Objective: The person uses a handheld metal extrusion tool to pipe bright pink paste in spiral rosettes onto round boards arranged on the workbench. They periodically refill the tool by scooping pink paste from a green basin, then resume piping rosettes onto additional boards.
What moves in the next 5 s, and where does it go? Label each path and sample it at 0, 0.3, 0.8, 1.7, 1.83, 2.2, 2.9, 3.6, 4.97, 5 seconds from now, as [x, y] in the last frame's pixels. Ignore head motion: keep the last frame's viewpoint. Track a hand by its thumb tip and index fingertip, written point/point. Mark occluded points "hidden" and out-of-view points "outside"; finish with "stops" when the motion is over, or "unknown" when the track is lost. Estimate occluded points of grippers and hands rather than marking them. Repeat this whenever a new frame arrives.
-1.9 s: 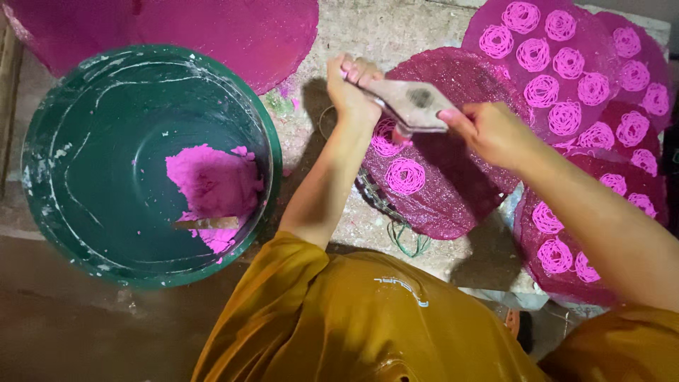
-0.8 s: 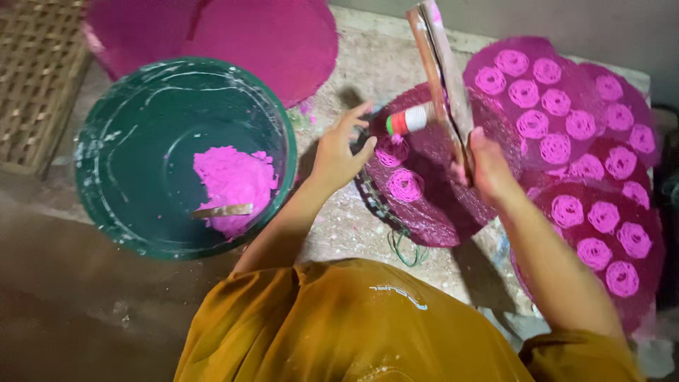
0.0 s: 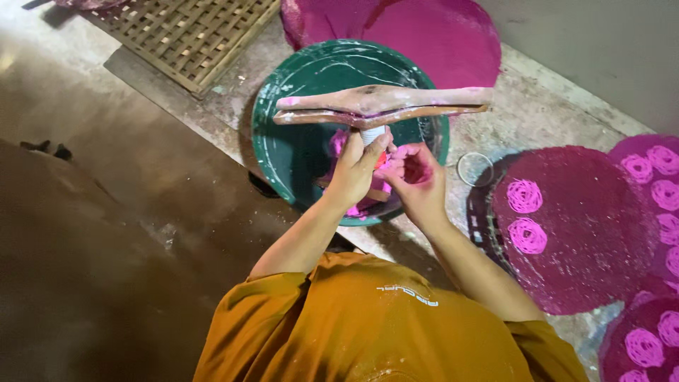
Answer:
metal dough extrusion press: [373, 108] [345, 106] [371, 149] [357, 186] [365, 182] [353, 145] [288, 138] [281, 139] [335, 124] [336, 123]
flat metal spatula: [371, 193] [371, 193] [371, 193] [371, 193] [371, 193] [371, 193] [371, 193] hidden [374, 137] [376, 134]
left hand: [384, 139]/[384, 128] [357, 136]/[358, 127] [380, 179]/[379, 137] [307, 175]/[321, 175] [325, 204]/[343, 206] [351, 172]/[352, 155] [302, 142]/[281, 117] [300, 144]/[275, 118] [347, 144]/[339, 113] [346, 139]/[337, 109]
right hand: [383, 171]/[395, 158] [468, 128]/[467, 124] [413, 189]/[417, 144] [461, 224]/[458, 194] [456, 172]/[444, 155] [389, 180]/[405, 131] [372, 184]/[356, 169] [376, 197]/[363, 180] [420, 169]/[413, 149] [416, 162]/[409, 141]

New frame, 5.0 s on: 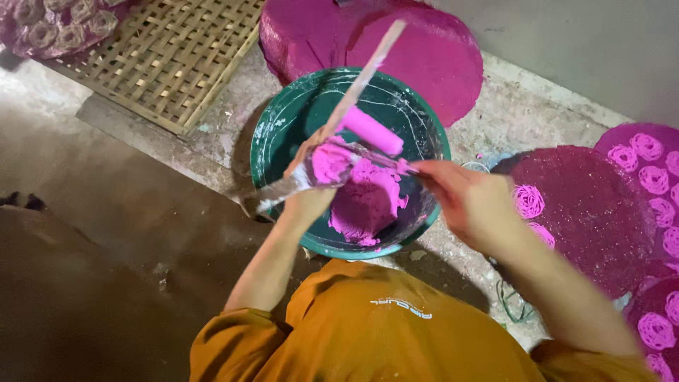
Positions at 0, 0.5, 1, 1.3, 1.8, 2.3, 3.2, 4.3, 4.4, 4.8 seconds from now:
metal dough extrusion press: [335, 149] [350, 132] [364, 167] [335, 164] [317, 149] [276, 112] [640, 310] [639, 287] [597, 284] [619, 288]
flat metal spatula: [384, 161] [385, 161] [391, 175] [397, 187] [376, 170] [354, 191] [368, 209] stops
round maroon mesh mat: [578, 221] [578, 221] [578, 221] [578, 221] [578, 221] [578, 221] [578, 221] [573, 242] [618, 250] [618, 250]
left hand: [347, 164]/[334, 134] [354, 155]/[328, 110] [365, 180]/[366, 144] [343, 185]/[341, 149] [334, 170]/[318, 130] [297, 133]/[284, 123] [588, 320]/[626, 303] [541, 189]/[531, 165] [558, 186]/[597, 191] [573, 213]/[590, 199]
right hand: [427, 184]/[417, 165] [405, 182]/[400, 163] [399, 196]/[397, 185] [446, 200]/[435, 192] [425, 197]/[416, 181] [386, 212]/[375, 192] outside outside/[611, 315] [666, 341]/[592, 314] [654, 326]/[601, 339]

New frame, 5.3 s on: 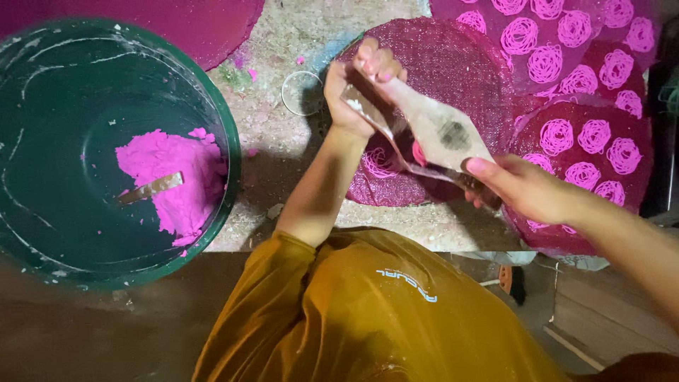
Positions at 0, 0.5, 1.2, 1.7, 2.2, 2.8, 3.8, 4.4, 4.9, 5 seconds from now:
metal dough extrusion press: [440, 136] [435, 128] [452, 119] [462, 107] [456, 80] [456, 74] [475, 165] [464, 149] [473, 144] [473, 144]
left hand: [349, 63]/[359, 63] [339, 46]/[355, 49] [349, 157]/[360, 126] [349, 3]/[394, 7] outside/[372, 14] outside [374, 66]/[401, 96] [359, 52]/[390, 84] [389, 54]/[422, 74] [405, 75]/[439, 98]
right hand: [473, 163]/[465, 195] [468, 154]/[465, 172] [479, 150]/[462, 156] [501, 128]/[478, 166] [486, 101]/[488, 134] [485, 95]/[486, 125] [506, 179]/[494, 212] [492, 172]/[487, 176] [505, 166]/[500, 175] [504, 169]/[500, 184]

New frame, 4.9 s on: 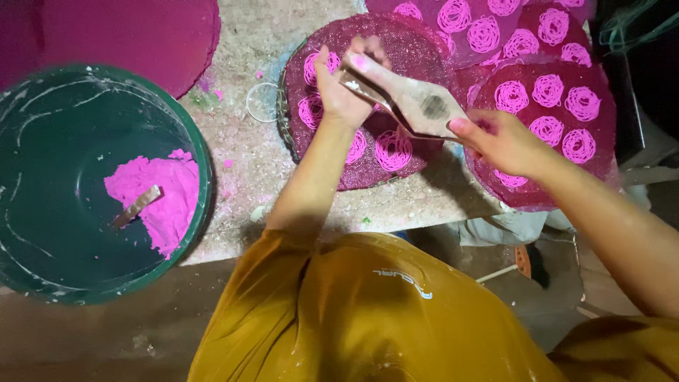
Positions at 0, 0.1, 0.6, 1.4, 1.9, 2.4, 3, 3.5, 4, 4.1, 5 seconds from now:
metal dough extrusion press: [422, 108] [424, 109] [440, 94] [427, 79] [430, 66] [438, 56] [325, 202] [228, 280] [110, 199] [83, 195] [18, 203]
left hand: [329, 43]/[360, 53] [352, 62]/[387, 76] [371, 135]/[377, 108] [333, 26]/[354, 46] [341, 14]/[361, 27] [386, 53]/[400, 66] [381, 218]/[387, 210] [185, 278]/[204, 273] [152, 230]/[159, 214] [135, 222]/[139, 209] [50, 199]/outside
right hand: [454, 121]/[459, 135] [455, 125]/[461, 143] [471, 114]/[464, 129] [456, 87]/[465, 105] [460, 76]/[471, 90] [467, 73]/[472, 91] [397, 226]/[409, 166] [282, 282]/[298, 257] [115, 130]/[77, 132] [70, 137]/outside [50, 212]/outside

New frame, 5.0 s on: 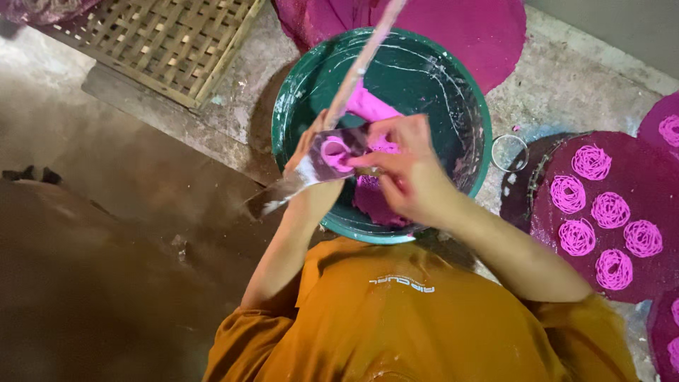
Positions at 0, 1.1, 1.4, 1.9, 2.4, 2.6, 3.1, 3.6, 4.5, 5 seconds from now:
metal dough extrusion press: [337, 140] [317, 145] [345, 143] [366, 148] [335, 94] [351, 96] [375, 141] [368, 137] [308, 84] [595, 272]
flat metal spatula: hidden [388, 201] [431, 168] [398, 173] [389, 161] [394, 138] hidden hidden [376, 175] [385, 189]
left hand: [353, 150]/[331, 112] [330, 148]/[311, 129] [347, 152]/[336, 115] [368, 169]/[365, 143] [350, 116]/[333, 81] [361, 114]/[345, 86] [387, 164]/[385, 119] [377, 161]/[381, 121] [324, 119]/[319, 96] [521, 283]/[526, 242]
right hand: [384, 174]/[358, 159] [414, 201]/[398, 196] [462, 175]/[444, 168] [438, 184]/[418, 174] [419, 179]/[404, 159] [416, 157]/[409, 136] [406, 169]/[408, 158] [429, 164]/[422, 153] [417, 186]/[409, 168] outside

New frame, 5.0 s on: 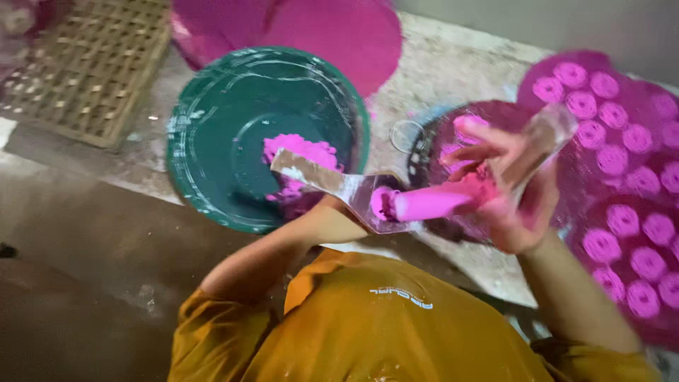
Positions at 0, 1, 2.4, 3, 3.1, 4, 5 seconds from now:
metal dough extrusion press: [430, 202] [644, 234] [573, 243] [578, 245] [589, 243] [578, 228] [561, 194]
flat metal spatula: [289, 182] [316, 204] stops
round maroon mesh mat: [499, 170] [496, 178] [506, 192] stops
left hand: [397, 233]/[400, 198] [437, 209]/[410, 177] [510, 162]/[525, 167] [521, 163]/[530, 170] [533, 161]/[541, 165] [531, 169]/[539, 164] [502, 114]/[514, 134]
right hand: [486, 205]/[503, 130] [609, 302]/[596, 253] [598, 281]/[571, 309] [606, 279]/[593, 316] [613, 277]/[603, 309] [611, 264]/[577, 286] [586, 221]/[575, 251]

